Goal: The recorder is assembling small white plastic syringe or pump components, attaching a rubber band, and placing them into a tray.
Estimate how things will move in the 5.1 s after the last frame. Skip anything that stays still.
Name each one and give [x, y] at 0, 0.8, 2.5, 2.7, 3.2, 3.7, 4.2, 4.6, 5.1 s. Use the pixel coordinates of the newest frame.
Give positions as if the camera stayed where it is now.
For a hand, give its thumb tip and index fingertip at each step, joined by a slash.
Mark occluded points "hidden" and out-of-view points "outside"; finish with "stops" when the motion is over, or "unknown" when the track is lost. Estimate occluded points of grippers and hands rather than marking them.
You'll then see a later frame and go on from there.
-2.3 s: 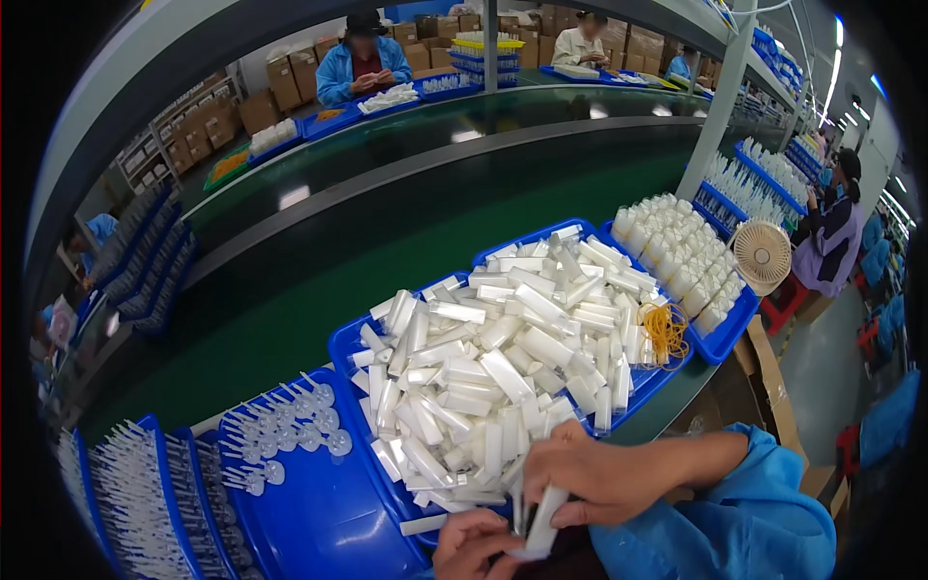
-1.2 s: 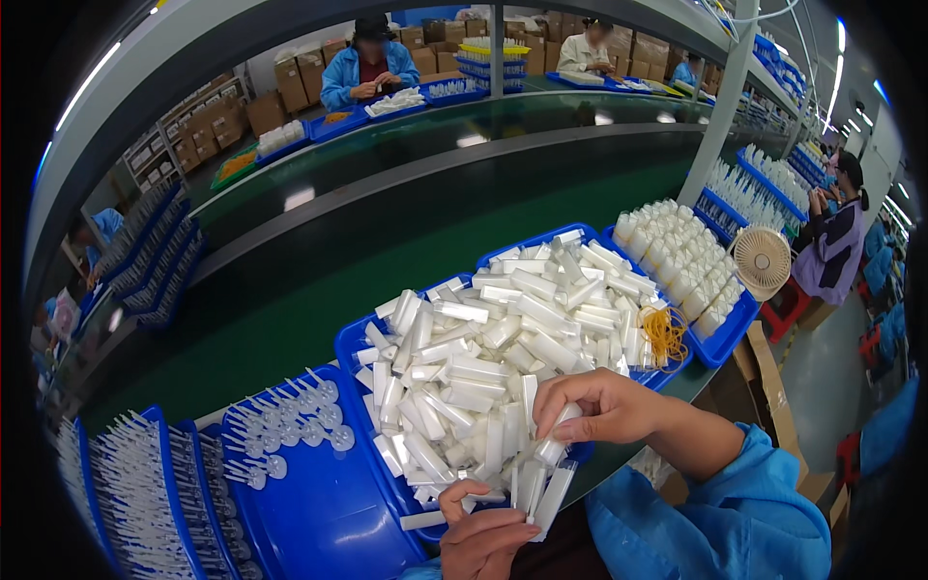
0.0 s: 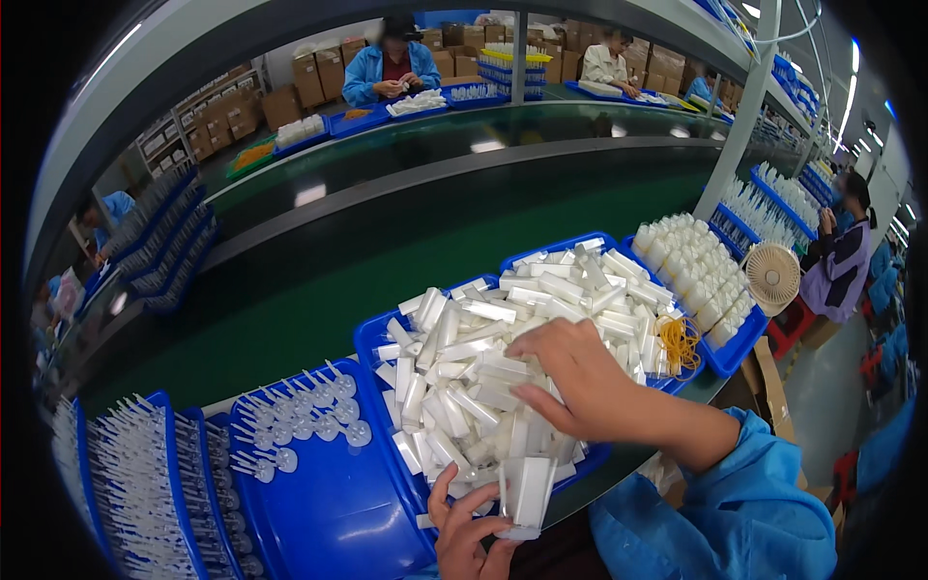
white pronged plastic base assembly: [519, 528] [543, 528] [566, 513] [561, 526] [547, 522] [524, 511] [528, 523] [543, 524] [741, 329]
white plastic wedge tube: [536, 493] [565, 490] hidden hidden hidden hidden hidden hidden hidden
white plastic wedge tube: [502, 368] [547, 432] hidden hidden hidden hidden hidden hidden hidden
yellow rubber band: hidden hidden hidden hidden hidden [655, 358] [561, 502] [558, 503] [744, 330]
left hand: [521, 531]/[506, 521] [534, 531]/[540, 523] [586, 561]/[592, 518] [585, 560]/[582, 527] [588, 540]/[573, 527] [573, 511]/[554, 502] [548, 522]/[480, 454] [556, 515]/[459, 469] [442, 579]/[381, 519]
right hand: [522, 401]/[515, 363] [559, 432]/[544, 426] [579, 568]/[536, 546] [620, 486]/[603, 435] [657, 325]/[663, 317] [624, 377]/[626, 370] [619, 531]/[606, 541] [592, 513]/[550, 489] [744, 351]/[755, 330]

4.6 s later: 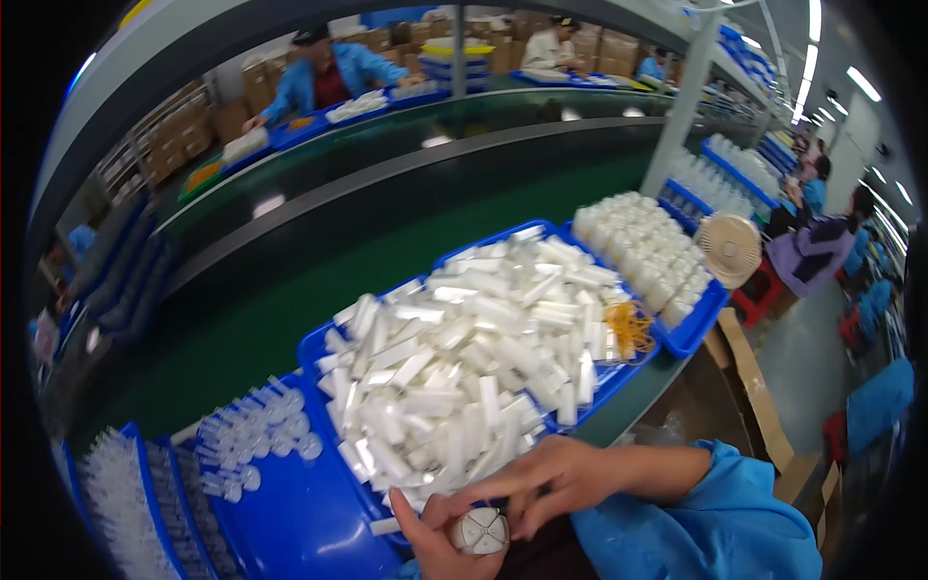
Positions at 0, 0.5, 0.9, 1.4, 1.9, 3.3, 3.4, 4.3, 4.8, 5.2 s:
white pronged plastic base assembly: [480, 531] [690, 308] [701, 270] hidden hidden hidden hidden hidden hidden hidden
white pronged plastic base assembly: hidden hidden hidden hidden [335, 526] [511, 523] [507, 524] [498, 513] [516, 514] [529, 527]
yellow rubber band: [490, 510] [693, 309] hidden hidden hidden hidden hidden hidden hidden hidden
white plastic wedge tube: hidden hidden hidden hidden [491, 257] [536, 507] [529, 506] [527, 486] [543, 495] [557, 507]
white plastic wedge tube: hidden hidden hidden hidden hidden hidden hidden [537, 361] [551, 431] [575, 453]
left hand: [500, 519]/[390, 480] outside/[318, 532] [274, 510]/[251, 479] [233, 503]/[215, 474] [346, 541]/[315, 525] [511, 522]/[500, 510] [507, 526]/[493, 512] [505, 521]/[504, 515] [519, 522]/[522, 521] [528, 533]/[537, 537]
right hand: [528, 519]/[479, 497] [695, 331]/[706, 307] [703, 265]/[713, 258] [634, 257]/[636, 238] [496, 279]/[487, 257] [533, 487]/[529, 487] [531, 487]/[521, 481] [526, 369]/[505, 349] [557, 421]/[536, 414] [568, 466]/[567, 449]

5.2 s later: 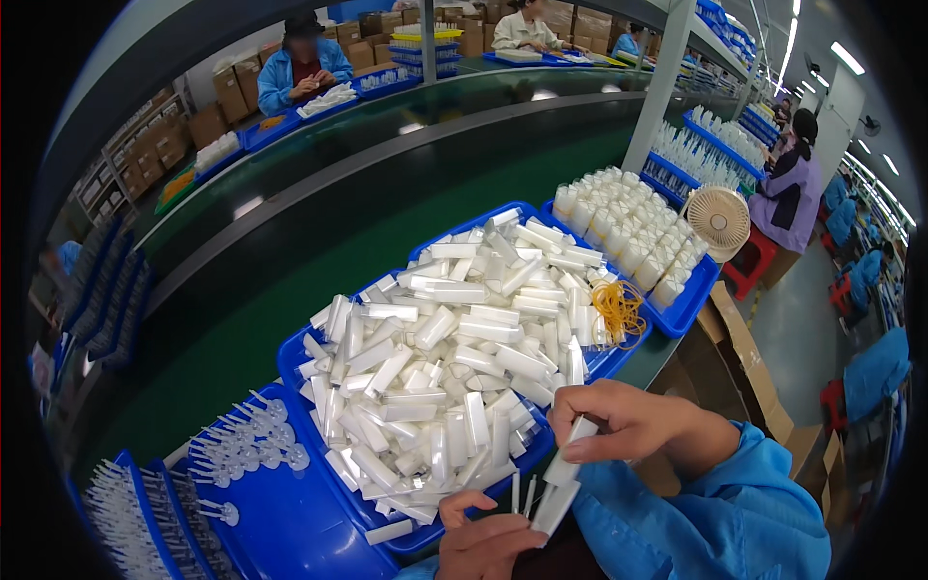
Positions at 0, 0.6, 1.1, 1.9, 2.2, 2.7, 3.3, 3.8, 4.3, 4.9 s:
white pronged plastic base assembly: [528, 528] [515, 526] [529, 516] [537, 515] [536, 516] [539, 524] [502, 520] [517, 518] [533, 517] [536, 516]
white plastic wedge tube: [555, 506] [538, 490] [554, 487] [562, 485] [558, 486] [562, 496] [512, 482] [531, 486] [552, 484] [551, 484]
white plastic wedge tube: [571, 449] [525, 489] [529, 484] [530, 485] [527, 488] [528, 493] hidden hidden hidden hidden
white plastic wedge tube: hidden [522, 364] [542, 390] [552, 428] [550, 432] [561, 456] hidden hidden hidden hidden
white plastic wedge tube: hidden hidden hidden hidden hidden hidden hidden [502, 353] [537, 421] [547, 433]
left hand: [527, 534]/[536, 539] [528, 530]/[510, 518] [530, 528]/[538, 525] [533, 528]/[548, 525] [532, 529]/[546, 526] [530, 544]/[549, 537] [497, 513]/[482, 499] [513, 524]/[513, 522] [536, 527]/[536, 521] [538, 522]/[537, 518]
right hand: [565, 463]/[563, 445] [527, 410]/[521, 371] [531, 391]/[530, 369] [548, 414]/[537, 410] [546, 426]/[540, 423] [562, 448]/[556, 445] [464, 330]/[445, 283] [493, 362]/[487, 340] [520, 415]/[520, 399] [541, 439]/[539, 422]

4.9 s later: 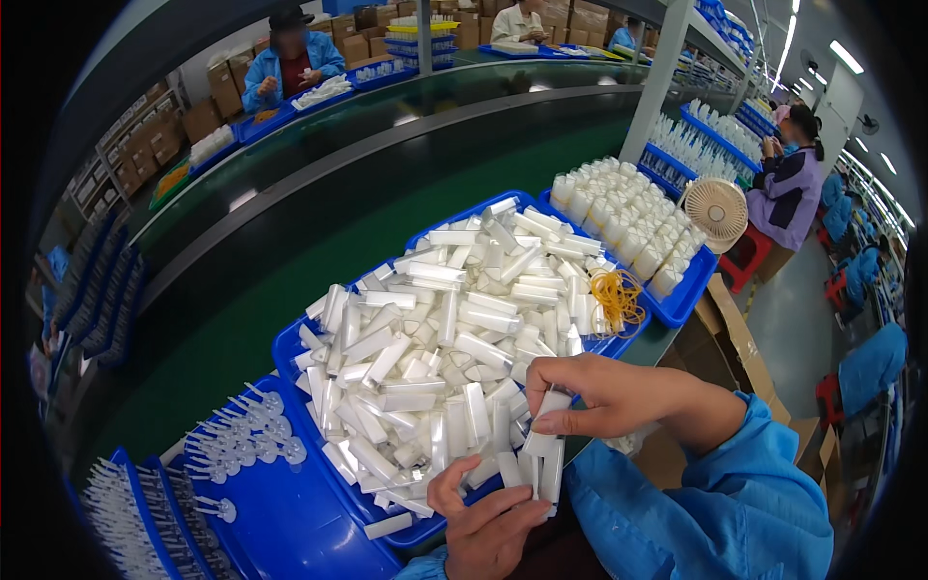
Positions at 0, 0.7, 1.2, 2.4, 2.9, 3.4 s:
white pronged plastic base assembly: [538, 507] [553, 516] [527, 533] [513, 513] [472, 513] [492, 509]
white plastic wedge tube: [548, 422] [560, 484] hidden hidden hidden hidden
yellow rubber band: hidden hidden hidden [606, 279] [562, 374] [486, 518]
left hand: [540, 514]/[539, 509] [556, 520]/[531, 501] [567, 567]/[560, 502] [555, 517]/[542, 518] [527, 503]/[501, 497] [510, 500]/[408, 450]
right hand: [542, 429]/[539, 412] [550, 488]/[546, 475] [560, 527]/[542, 513] [599, 282]/[597, 276] [555, 389]/[561, 378] outside/[549, 560]

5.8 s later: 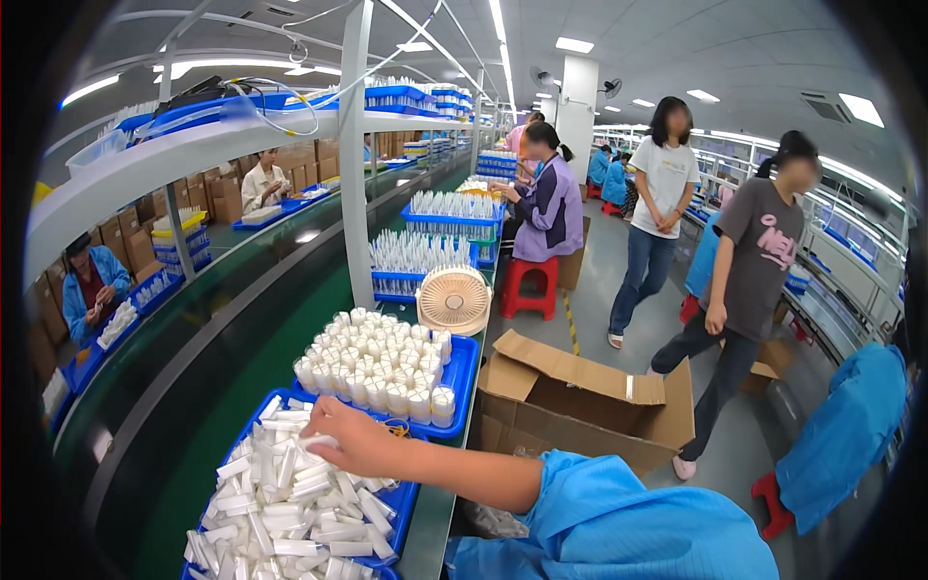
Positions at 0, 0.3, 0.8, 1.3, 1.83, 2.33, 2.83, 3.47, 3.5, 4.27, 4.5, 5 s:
white plastic wedge tube: [319, 439] [352, 517] [359, 571] outside outside outside outside outside outside outside outside outside
white plastic wedge tube: hidden hidden hidden hidden hidden [262, 433] [327, 577] outside outside outside outside hidden
white plastic wedge tube: hidden hidden hidden hidden hidden hidden [215, 481] [215, 481] [215, 481] [215, 481] [227, 470] [268, 542]
right hand: [317, 450]/[311, 438] [344, 535]/[314, 500] [342, 550]/[334, 552] [362, 578]/[368, 573] outside [266, 452]/[259, 423] [324, 570]/[289, 551] outside outside outside [239, 473]/[218, 457] [284, 546]/[260, 535]

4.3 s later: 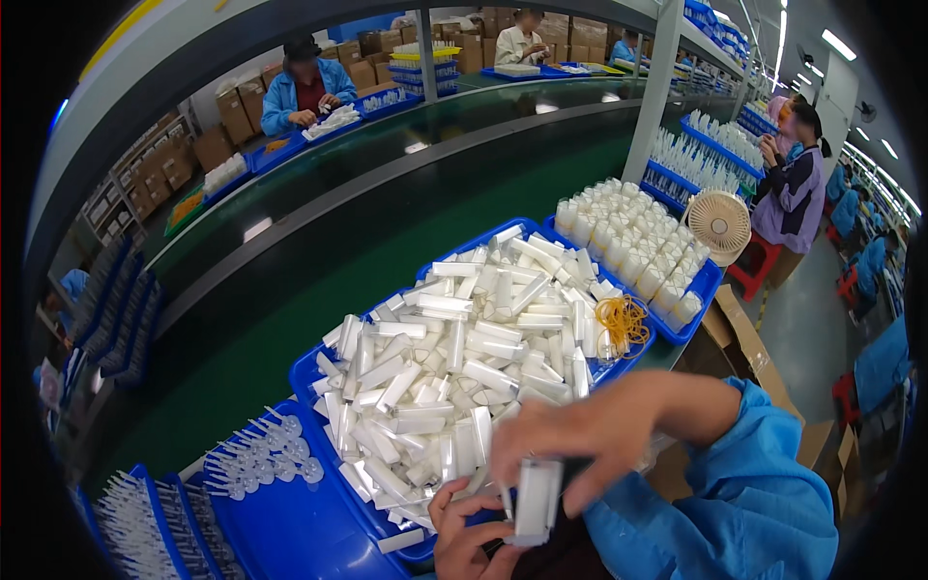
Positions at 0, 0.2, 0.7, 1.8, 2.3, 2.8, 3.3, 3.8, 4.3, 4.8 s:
white pronged plastic base assembly: [526, 534] [521, 536] [522, 538] [542, 560] [495, 560] [475, 539] [506, 533] [533, 529] [554, 539] [557, 534]
white plastic wedge tube: [454, 270] [456, 267] [496, 357] [549, 501] [484, 535] hidden hidden hidden hidden hidden
white plastic wedge tube: hidden hidden hidden hidden hidden hidden [476, 429] [516, 461] [547, 466] [555, 514]
left hand: [530, 535]/[509, 528] [528, 544]/[506, 538] [527, 548]/[510, 544] [554, 577]/[525, 565] outside/[480, 554] [477, 545]/[465, 539] [508, 538]/[501, 533] [541, 537]/[532, 533] [556, 545]/[555, 542] [552, 543]/[510, 530]
right hand: [562, 507]/[510, 487] [463, 276]/[446, 252] [496, 369]/[471, 346] [539, 497]/[536, 490] [474, 512]/[470, 509] [390, 370]/[376, 365] [459, 417]/[447, 408] [507, 446]/[508, 436] [528, 454]/[531, 444] [542, 507]/[540, 499]

